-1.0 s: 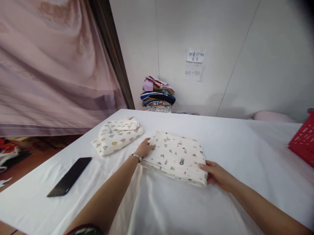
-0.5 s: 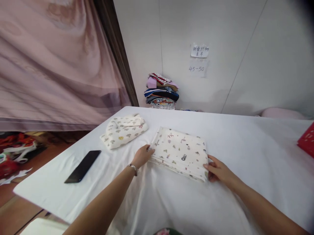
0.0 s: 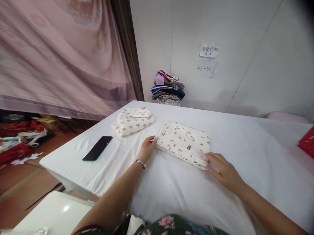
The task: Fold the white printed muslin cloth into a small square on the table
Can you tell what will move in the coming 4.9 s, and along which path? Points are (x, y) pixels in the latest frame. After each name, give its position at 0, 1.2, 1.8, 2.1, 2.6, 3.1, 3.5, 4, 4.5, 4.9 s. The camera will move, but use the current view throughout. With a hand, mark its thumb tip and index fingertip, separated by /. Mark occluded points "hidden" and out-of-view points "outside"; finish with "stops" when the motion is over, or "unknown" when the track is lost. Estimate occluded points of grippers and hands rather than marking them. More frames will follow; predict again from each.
left hand: (156, 140)/(155, 137) (172, 147)/(173, 149) (171, 149)/(173, 152) (173, 153)/(175, 151) (174, 151)/(176, 151) stops
right hand: (209, 167)/(206, 156) (197, 156)/(195, 158) (197, 161)/(194, 161) (193, 163)/(192, 161) (195, 161)/(192, 159) (196, 159)/(194, 161) (194, 160)/(193, 159) (194, 162)/(192, 162) (195, 160)/(193, 159) (197, 161)/(191, 157)

